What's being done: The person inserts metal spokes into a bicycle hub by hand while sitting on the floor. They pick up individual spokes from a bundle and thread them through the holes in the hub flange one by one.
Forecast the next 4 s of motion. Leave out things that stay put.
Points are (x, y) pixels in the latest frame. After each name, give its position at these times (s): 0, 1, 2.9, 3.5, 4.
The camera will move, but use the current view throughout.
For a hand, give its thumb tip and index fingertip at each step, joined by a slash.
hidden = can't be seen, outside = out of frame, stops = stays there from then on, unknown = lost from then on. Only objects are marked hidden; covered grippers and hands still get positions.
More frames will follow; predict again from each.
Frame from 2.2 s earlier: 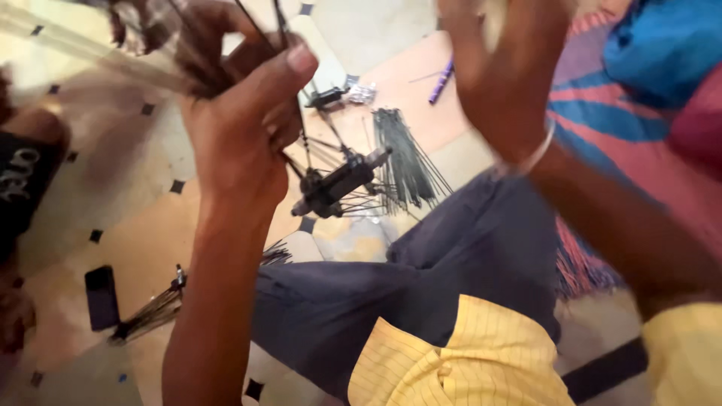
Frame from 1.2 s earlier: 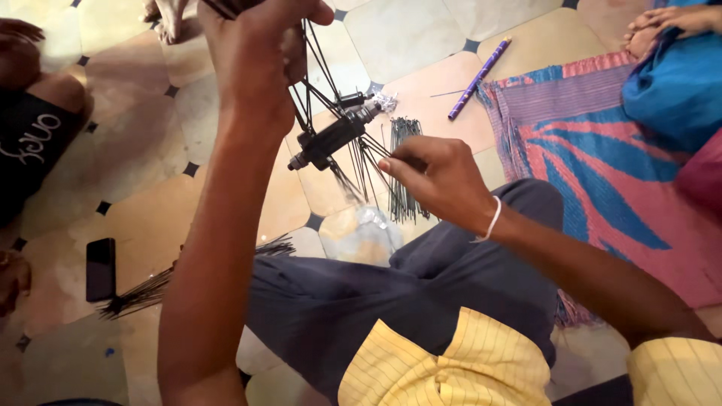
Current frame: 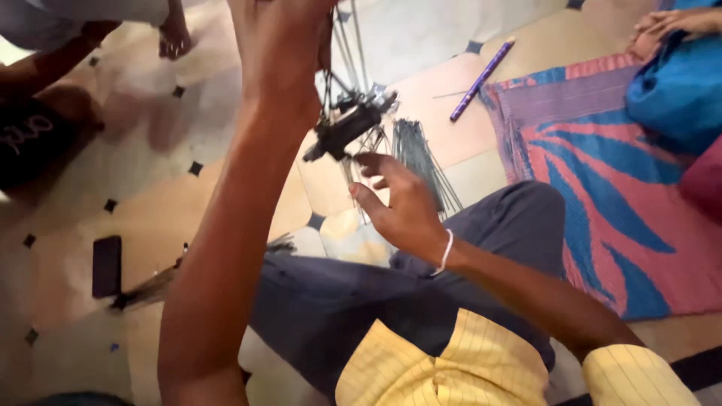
black bicycle hub laced with spokes: (349, 129) (336, 134) (348, 122) (264, 95) (263, 119)
left hand: outside/(318, 8) outside outside outside (83, 75)/(104, 94)
right hand: (355, 185)/(360, 157) (382, 167)/(389, 164) unknown

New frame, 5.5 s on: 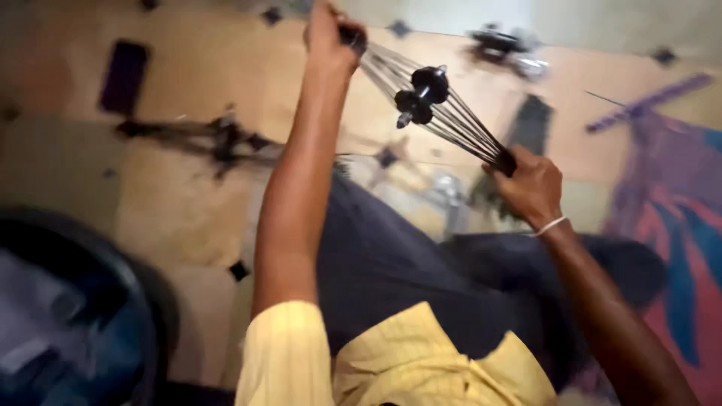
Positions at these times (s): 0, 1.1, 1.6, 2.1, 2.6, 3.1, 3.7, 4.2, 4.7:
black bicycle hub laced with spokes: (421, 96) (211, 132) (217, 134) (246, 174) (272, 156) stops
black bicycle hub: (496, 43) (496, 43) (496, 43) (496, 43) (496, 43) (523, 85) (451, 176) (463, 173) (501, 152)
handful of black spokes: hidden hidden hidden hidden hidden hidden hidden (573, 198) (690, 180)
left hand: outside/(324, 16) (108, 87)/(113, 93) (146, 108)/(134, 121) (147, 101)/(119, 115) (363, 83)/(350, 48) (530, 98)/(541, 62) (458, 155)/(448, 149) (446, 136)/(458, 145) (494, 115)/(498, 116)
right hand: (490, 167)/(502, 164) (297, 158)/(292, 142) (303, 168)/(306, 148) (393, 166)/(410, 125) (627, 182)/(651, 175) (606, 179)/(623, 174) (545, 183)/(561, 183) (576, 185)/(576, 186) (690, 167)/(674, 171)

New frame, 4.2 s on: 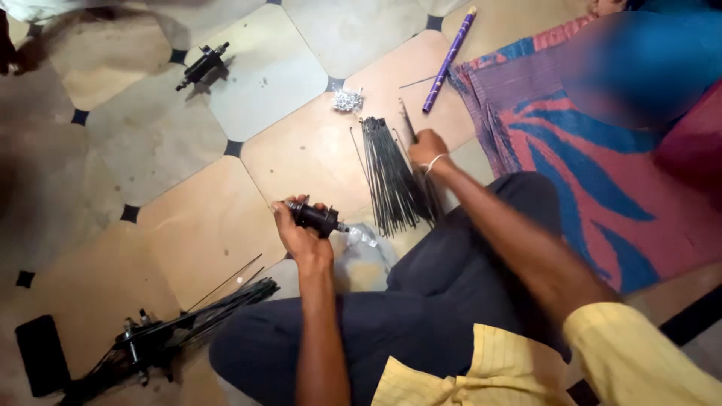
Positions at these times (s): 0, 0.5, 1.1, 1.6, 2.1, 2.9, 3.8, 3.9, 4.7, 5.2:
black bicycle hub: (315, 218) (315, 196) (314, 156) (328, 148) (317, 146) (329, 143) (333, 146) (335, 149) (325, 150) (322, 150)
handful of black spokes: (420, 158) (459, 112) (465, 131) outside (441, 14) (395, 8) (370, 27) (334, 74) (365, 33) (335, 79)
left hand: (273, 206)/(293, 201) (280, 182)/(288, 176) (302, 138)/(303, 126) (330, 142)/(319, 126) (320, 139)/(309, 124) (319, 136)/(316, 125) (323, 138)/(322, 128) (321, 139)/(319, 129) (319, 140)/(308, 130) (314, 143)/(304, 133)
right hand: (413, 148)/(415, 147) (450, 105)/(447, 111) (455, 113)/(464, 117) (424, 21)/outside (389, 53)/(412, 32) (351, 32)/(365, 8) (329, 75)/(336, 54) (350, 106)/(352, 92) (324, 65)/(345, 51) (368, 113)/(355, 103)

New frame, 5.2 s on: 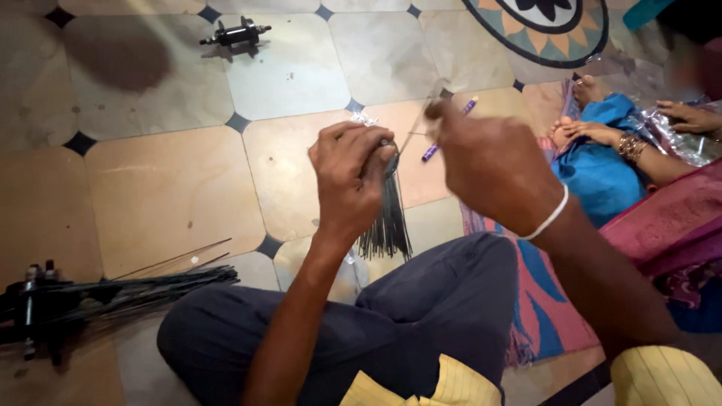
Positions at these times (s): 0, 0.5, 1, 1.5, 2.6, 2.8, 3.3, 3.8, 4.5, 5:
black bicycle hub: (381, 158) (376, 160) (376, 157) (371, 153) (380, 150) (383, 151) (380, 150) (376, 148) (374, 147) (364, 143)
handful of black spokes: (438, 106) (502, 95) (406, 121) (513, 96) (502, 97) (416, 109) (516, 98) hidden hidden hidden
left hand: (392, 148)/(390, 137) (389, 147)/(385, 134) (387, 146)/(384, 133) (381, 141)/(381, 128) (389, 138)/(393, 126) (389, 137)/(392, 124) (390, 136)/(384, 123) (386, 134)/(387, 125) (382, 132)/(385, 122) (369, 128)/(366, 118)
right hand: (450, 141)/(447, 129) (451, 98)/(471, 98) (420, 139)/(422, 125) (462, 94)/(481, 91) (445, 95)/(468, 89) (424, 126)/(431, 107) (467, 88)/(480, 81) (452, 107)/(451, 83) (408, 132)/(409, 105) (397, 204)/(407, 196)

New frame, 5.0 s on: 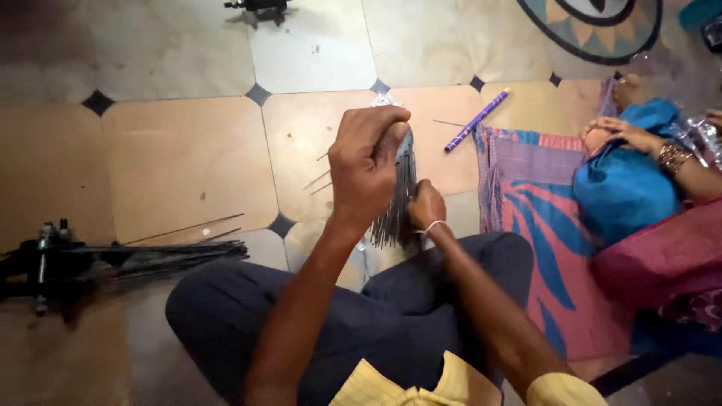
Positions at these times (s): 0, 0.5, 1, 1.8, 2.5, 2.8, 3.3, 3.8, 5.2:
black bicycle hub: (395, 140) (384, 144) (398, 154) (397, 158) (389, 161) (390, 162) (385, 160) (388, 157) (381, 156)
small bunch of black spokes: (417, 198) (460, 172) (598, 107) (617, 145) (527, 179) (524, 178) (460, 164) (501, 152) hidden
left hand: (402, 124)/(400, 113) (394, 125)/(394, 116) (408, 136)/(409, 127) (406, 136)/(406, 128) (392, 135)/(397, 129) (393, 136)/(398, 131) (389, 136)/(395, 131) (392, 134)/(399, 129) (392, 134)/(388, 129)
right hand: (412, 199)/(422, 191) (451, 165)/(456, 164) (531, 107)/(562, 109) (547, 122)/(556, 121) (458, 173)/(472, 167) (451, 176)/(465, 167) (435, 168)/(443, 163) (440, 158)/(452, 152) (412, 174)/(423, 167)

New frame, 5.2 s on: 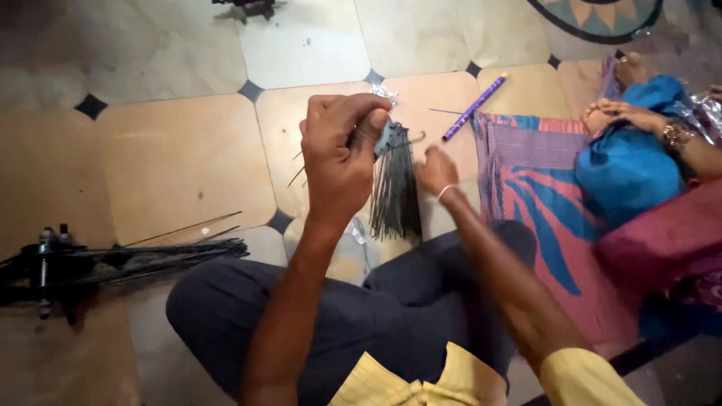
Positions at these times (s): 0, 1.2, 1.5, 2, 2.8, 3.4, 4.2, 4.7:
few black spokes: (429, 180) (533, 128) (533, 127) (558, 122) (466, 133) (547, 127) hidden hidden
right hand: (416, 159)/(428, 152) (480, 126)/(505, 125) (469, 127)/(494, 126) (492, 116)/(517, 121) (465, 117)/(474, 111) (481, 126)/(502, 123) (402, 131)/(393, 149) (420, 139)/(422, 142)

